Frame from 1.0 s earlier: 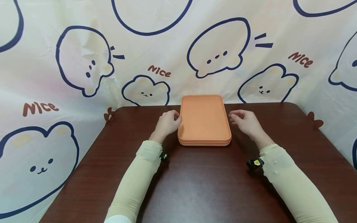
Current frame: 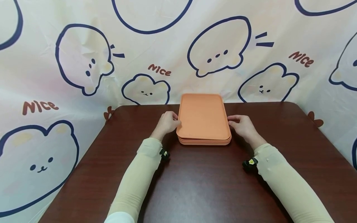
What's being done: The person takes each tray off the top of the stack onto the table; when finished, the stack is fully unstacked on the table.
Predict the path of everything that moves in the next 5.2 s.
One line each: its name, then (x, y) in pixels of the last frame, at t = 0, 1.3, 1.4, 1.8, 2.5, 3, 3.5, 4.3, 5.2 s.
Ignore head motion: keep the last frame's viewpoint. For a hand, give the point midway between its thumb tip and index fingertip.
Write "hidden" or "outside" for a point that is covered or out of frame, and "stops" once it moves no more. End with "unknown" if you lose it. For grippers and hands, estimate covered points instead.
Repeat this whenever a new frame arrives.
orange plastic tray: (203, 116) (179, 116) (176, 117) (165, 116) (144, 118) (139, 121) (138, 123) stops
left hand: (175, 121) (151, 121) (148, 121) (137, 121) (117, 124) (111, 126) (110, 130) (110, 127) (156, 119)

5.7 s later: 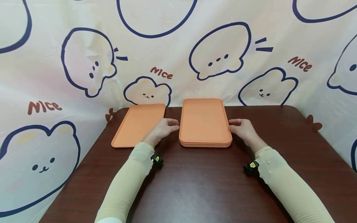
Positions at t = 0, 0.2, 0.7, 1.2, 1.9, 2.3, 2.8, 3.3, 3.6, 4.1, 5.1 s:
orange plastic tray: (205, 121) (205, 121) (201, 121) (187, 121) (182, 121) (183, 120) (187, 119) (203, 118) (217, 117) (221, 120) (230, 125)
orange plastic tray: hidden (205, 146) (202, 146) (187, 147) (181, 147) stops
left hand: (175, 124) (178, 126) (175, 126) (161, 126) (156, 125) stops
right hand: (224, 124) (224, 125) (221, 125) (206, 125) (201, 126) (202, 123) (207, 120) (224, 118) (237, 119) unknown

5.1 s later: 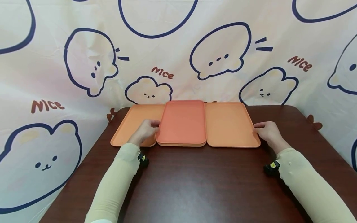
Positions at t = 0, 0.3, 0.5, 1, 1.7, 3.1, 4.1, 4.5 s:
coral red plastic tray: (182, 122) (182, 122) (182, 122) (182, 122) (182, 122) (187, 121) (214, 117) (228, 116)
right hand: (251, 129) (250, 124) (242, 121) (218, 121) (201, 126) (206, 122) (236, 118) (249, 118)

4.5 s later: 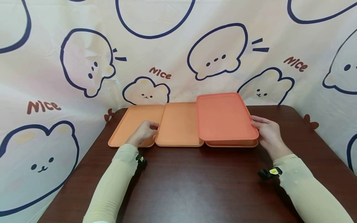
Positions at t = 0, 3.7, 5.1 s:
coral red plastic tray: (225, 116) (274, 126) (274, 126)
right hand: (247, 118) (285, 117) (202, 127)

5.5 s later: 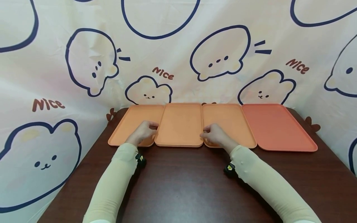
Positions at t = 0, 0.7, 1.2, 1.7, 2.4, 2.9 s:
orange plastic tray: (180, 124) (181, 123) (187, 122) (196, 122) (203, 144) (208, 165)
right hand: (197, 135) (201, 128) (207, 124) (221, 121) (224, 125) (225, 137)

